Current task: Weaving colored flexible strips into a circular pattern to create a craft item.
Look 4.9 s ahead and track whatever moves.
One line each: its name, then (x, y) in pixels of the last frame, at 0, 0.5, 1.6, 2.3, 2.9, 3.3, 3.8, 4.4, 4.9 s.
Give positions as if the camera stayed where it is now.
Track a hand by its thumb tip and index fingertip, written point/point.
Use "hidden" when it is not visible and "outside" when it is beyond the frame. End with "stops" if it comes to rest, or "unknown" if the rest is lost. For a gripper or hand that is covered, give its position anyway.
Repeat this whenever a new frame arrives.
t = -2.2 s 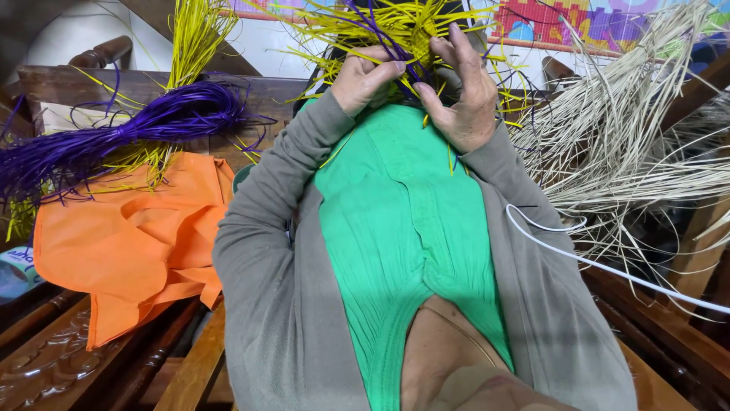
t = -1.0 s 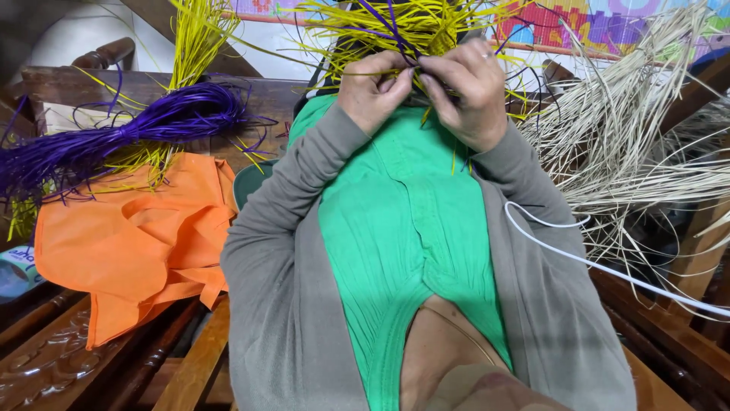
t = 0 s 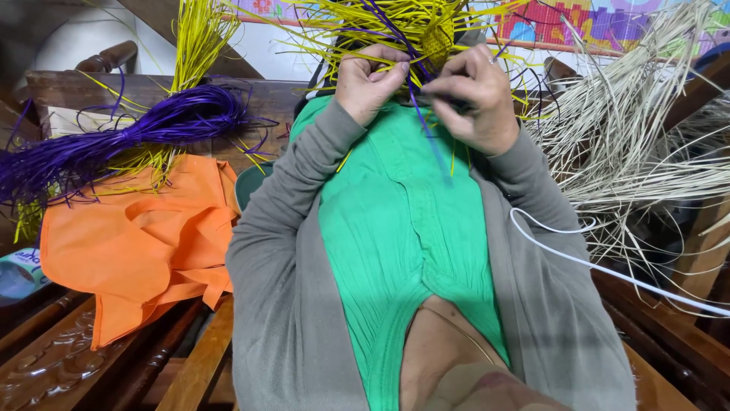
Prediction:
right hand: (431, 92)/(424, 87) (419, 78)/(435, 73) (418, 65)/(406, 53) (416, 56)/(410, 46) (413, 80)/(418, 77) (411, 101)/(413, 94) (422, 74)/(434, 69) (417, 82)/(423, 80) (419, 48)/(427, 42)

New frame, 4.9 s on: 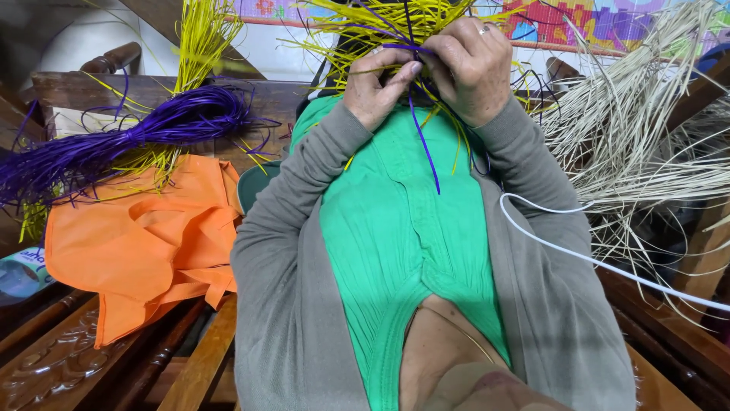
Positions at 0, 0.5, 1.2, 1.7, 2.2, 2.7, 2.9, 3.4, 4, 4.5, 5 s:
left hand: (417, 67)/(416, 63) (412, 64)/(404, 70) (412, 57)/(411, 56) (414, 63)/(412, 61) (412, 61)/(410, 65) (412, 67)/(411, 64) (412, 67)/(408, 58) (409, 63)/(404, 60) (407, 55)/(405, 55) (410, 62)/(404, 60) (414, 65)/(414, 62)
right hand: (421, 48)/(429, 42) (430, 66)/(421, 60) (423, 48)/(421, 47) (416, 89)/(419, 83) (419, 74)/(438, 77) (416, 58)/(429, 45) (414, 48)/(424, 42) (433, 57)/(420, 47) (416, 67)/(434, 67) (414, 96)/(418, 93) (432, 60)/(431, 50)

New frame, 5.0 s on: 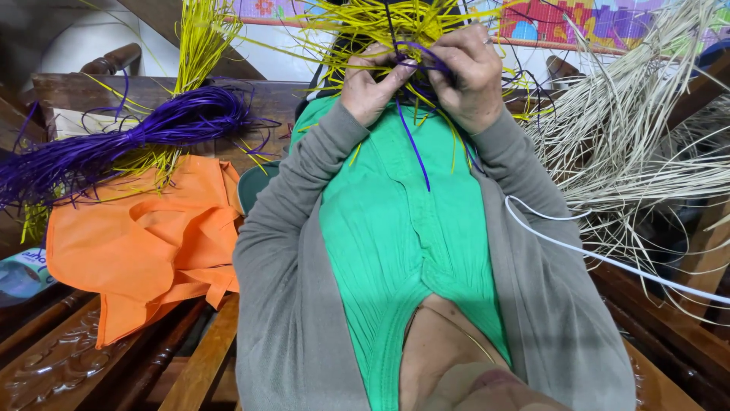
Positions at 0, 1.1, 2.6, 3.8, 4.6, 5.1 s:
left hand: (414, 66)/(414, 63) (417, 67)/(417, 57) (412, 54)/(406, 45) (409, 48)/(408, 45) (409, 53)/(406, 54) (424, 61)/(409, 57)
right hand: (432, 61)/(431, 52) (429, 56)/(433, 64) (419, 50)/(413, 38) (433, 39)/(434, 31) (442, 68)/(433, 73) (396, 120)/(388, 116)

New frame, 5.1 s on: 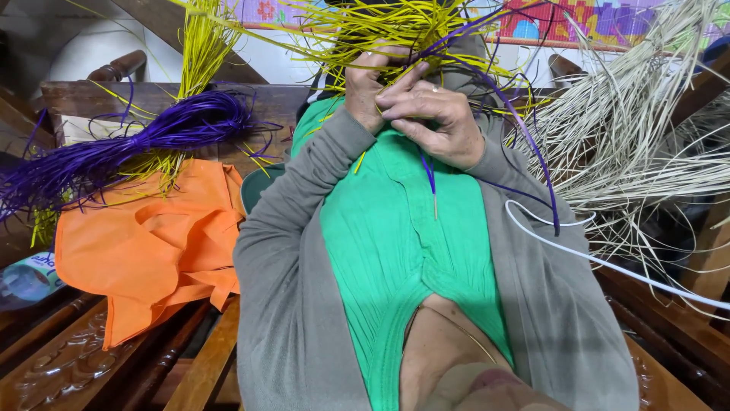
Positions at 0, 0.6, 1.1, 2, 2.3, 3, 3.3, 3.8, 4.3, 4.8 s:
left hand: (422, 63)/(406, 59) (400, 57)/(402, 54) (403, 60)/(402, 59) (406, 59)/(399, 55) (405, 59)/(404, 56) (407, 61)/(402, 52) (405, 63)/(401, 63) (408, 62)/(404, 64) stops
right hand: (393, 121)/(385, 117) (430, 63)/(433, 51) (417, 55)/(413, 47) (415, 40)/(419, 40) (414, 42)/(420, 48) (408, 51)/(412, 50) (412, 61)/(410, 60) (418, 73)/(410, 69) (418, 41)/(420, 44) (418, 50)/(418, 46)

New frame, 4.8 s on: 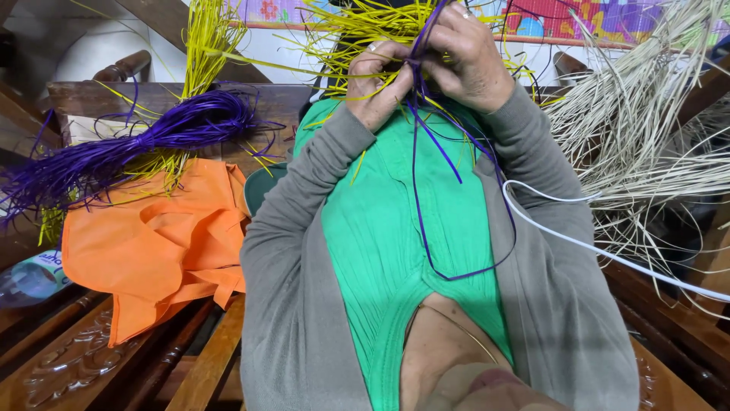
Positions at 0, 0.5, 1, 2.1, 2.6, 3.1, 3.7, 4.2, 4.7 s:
yellow and purple woven craft piece: (404, 34) (401, 33) (401, 34) (408, 37) (410, 41) (418, 39) (424, 44) (423, 36) (419, 34)
left hand: (413, 64)/(413, 58) (412, 61)/(412, 59) (410, 64)/(409, 57) (412, 55)/(408, 60) (409, 50)/(409, 49) (421, 56)/(407, 57) (363, 61)/(364, 40) (142, 30)/(131, 26) (250, 14)/outside
right hand: (419, 49)/(419, 46) (419, 43)/(415, 46) (420, 51)/(421, 47) (425, 72)/(428, 69) (673, 65)/(651, 89) (481, 104)/(509, 75) (443, 93)/(452, 77) stops

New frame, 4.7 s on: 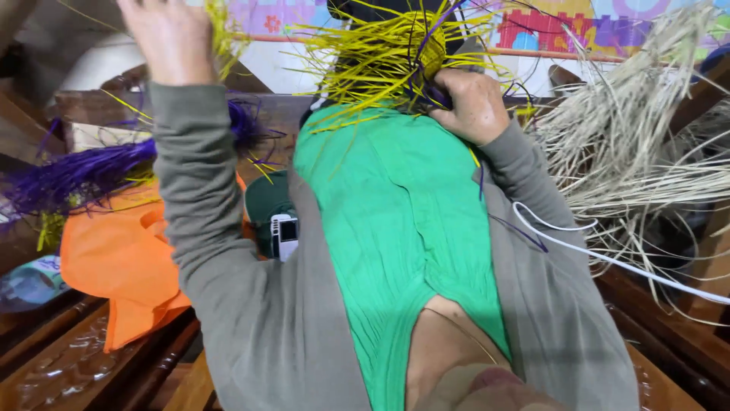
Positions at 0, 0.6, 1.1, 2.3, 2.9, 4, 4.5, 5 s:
left hand: (254, 32)/(232, 1) (411, 73)/(399, 64) (408, 68)/(404, 71) (411, 68)/(408, 74) (412, 65)/(411, 72) (411, 70)/(418, 70) (415, 75)/(407, 76) (411, 66)/(412, 62)
right hand: (438, 112)/(445, 95) (427, 115)/(444, 98) (424, 78)/(436, 80) (430, 87)/(450, 49) (437, 77)/(439, 60) (415, 81)/(414, 76) (416, 57)/(412, 56) (423, 57)/(423, 49)

